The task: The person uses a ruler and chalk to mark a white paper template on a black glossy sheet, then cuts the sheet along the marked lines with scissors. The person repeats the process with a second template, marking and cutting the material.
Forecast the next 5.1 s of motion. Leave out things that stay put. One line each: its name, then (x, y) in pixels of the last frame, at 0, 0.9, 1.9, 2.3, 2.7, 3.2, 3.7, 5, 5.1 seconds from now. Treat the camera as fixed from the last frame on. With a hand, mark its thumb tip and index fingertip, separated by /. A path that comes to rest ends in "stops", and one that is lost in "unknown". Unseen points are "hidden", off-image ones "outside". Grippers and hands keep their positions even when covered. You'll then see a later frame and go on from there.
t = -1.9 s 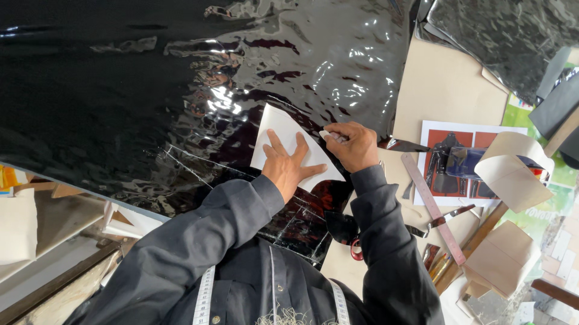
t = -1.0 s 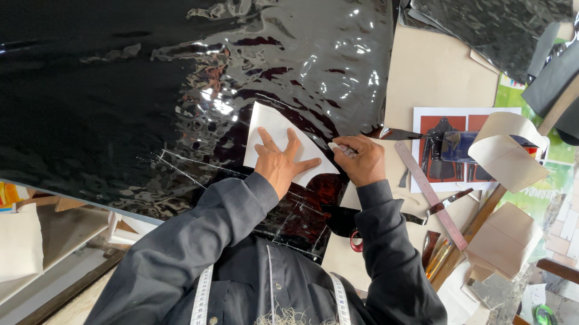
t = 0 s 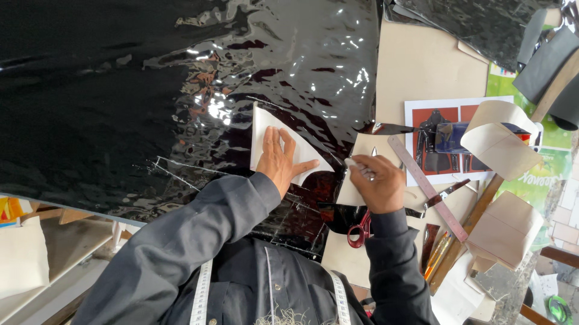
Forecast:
white paper template: (286, 147) (285, 147) (288, 148) (288, 147) (287, 144) (286, 144) (287, 144) (296, 162) (295, 163)
small white chalk piece: (351, 162) (341, 186) (344, 150) (315, 127) (306, 115) (290, 103) (285, 98) (329, 185) (327, 187)
left hand: (286, 167)/(319, 157) (285, 170)/(313, 154) (294, 172)/(310, 149) (294, 171)/(309, 149) (294, 171)/(309, 148) (294, 171)/(308, 147) (293, 172)/(308, 146) (257, 176)/(281, 140) (252, 176)/(276, 141)
right hand: (354, 168)/(357, 157) (339, 189)/(334, 168) (348, 155)/(351, 142) (319, 131)/(319, 120) (309, 118)/(307, 107) (294, 106)/(292, 96) (295, 104)/(291, 88) (325, 189)/(331, 175) (325, 186)/(330, 174)

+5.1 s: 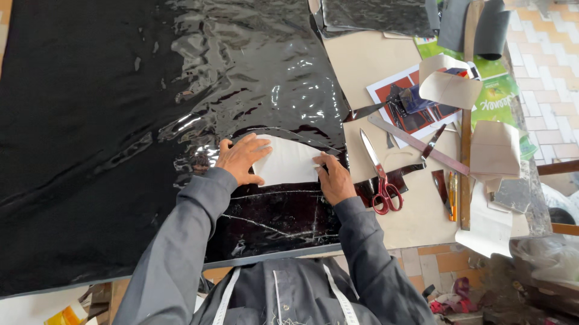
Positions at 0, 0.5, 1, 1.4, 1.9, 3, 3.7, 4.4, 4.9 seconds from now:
white paper template: (289, 161) (285, 159) (277, 159) stops
small white chalk piece: (320, 168) (319, 167) (304, 170) (305, 168) (308, 160) (331, 152) (334, 161) (323, 155) (322, 154)
left hand: (259, 185)/(268, 151) (261, 180)/(266, 148) (252, 185)/(274, 157) (252, 183)/(275, 155) (267, 167)/(270, 167) (290, 158)/(321, 159) (318, 165)/(289, 156) (290, 154)/(323, 155) (295, 155)/(322, 155)
right hand: (318, 168)/(318, 157) (318, 172)/(319, 162) (305, 174)/(304, 164) (306, 172)/(305, 162) (309, 161)/(310, 155) (330, 156)/(332, 147) (332, 163)/(336, 157) (329, 161)/(326, 153) (327, 161)/(323, 153)

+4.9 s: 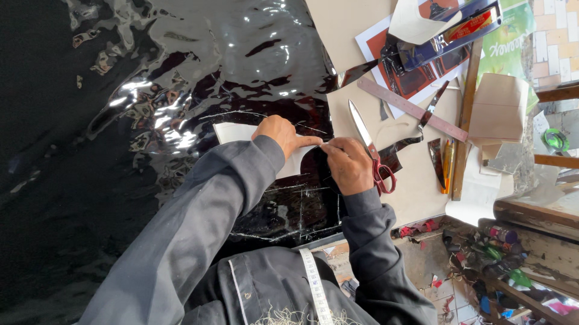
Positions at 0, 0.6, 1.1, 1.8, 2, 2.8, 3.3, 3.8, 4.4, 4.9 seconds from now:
small white chalk piece: (324, 146) (322, 147) (307, 160) (306, 165) (305, 181) (270, 186) (232, 198) (228, 197) (294, 183) (243, 217)
left hand: (286, 142)/(319, 136) (284, 143)/(320, 136) (278, 142)/(320, 136) (273, 142)/(319, 136) (281, 140)/(319, 135) (248, 175)/(266, 154) (230, 178)/(279, 158) (231, 177)/(275, 159) (228, 176)/(278, 161) (249, 158)/(272, 163)
right hand: (331, 154)/(325, 145) (329, 157)/(322, 148) (314, 168)/(306, 160) (303, 171)/(306, 161) (306, 184)/(304, 172) (272, 191)/(267, 181) (241, 202)/(235, 199) (239, 204)/(230, 198) (301, 185)/(297, 178) (249, 220)/(244, 211)

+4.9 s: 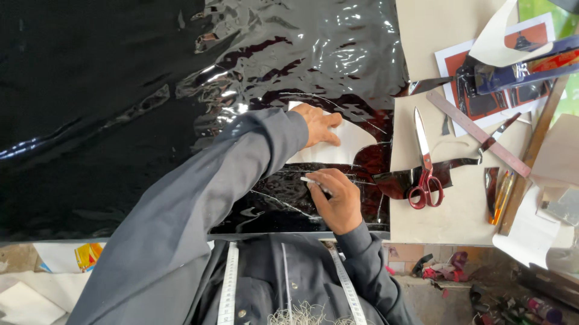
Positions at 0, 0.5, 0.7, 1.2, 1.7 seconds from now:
small white chalk piece: (308, 180) (278, 159) stops
left hand: (318, 135)/(337, 146) (306, 131)/(331, 144) (302, 131)/(327, 144) (304, 137)/(325, 148) (333, 149)/(324, 132)
right hand: (312, 185)/(310, 174) (281, 159)/(283, 153) (276, 156)/(279, 152) (277, 163)/(283, 157) (280, 159)/(284, 155)

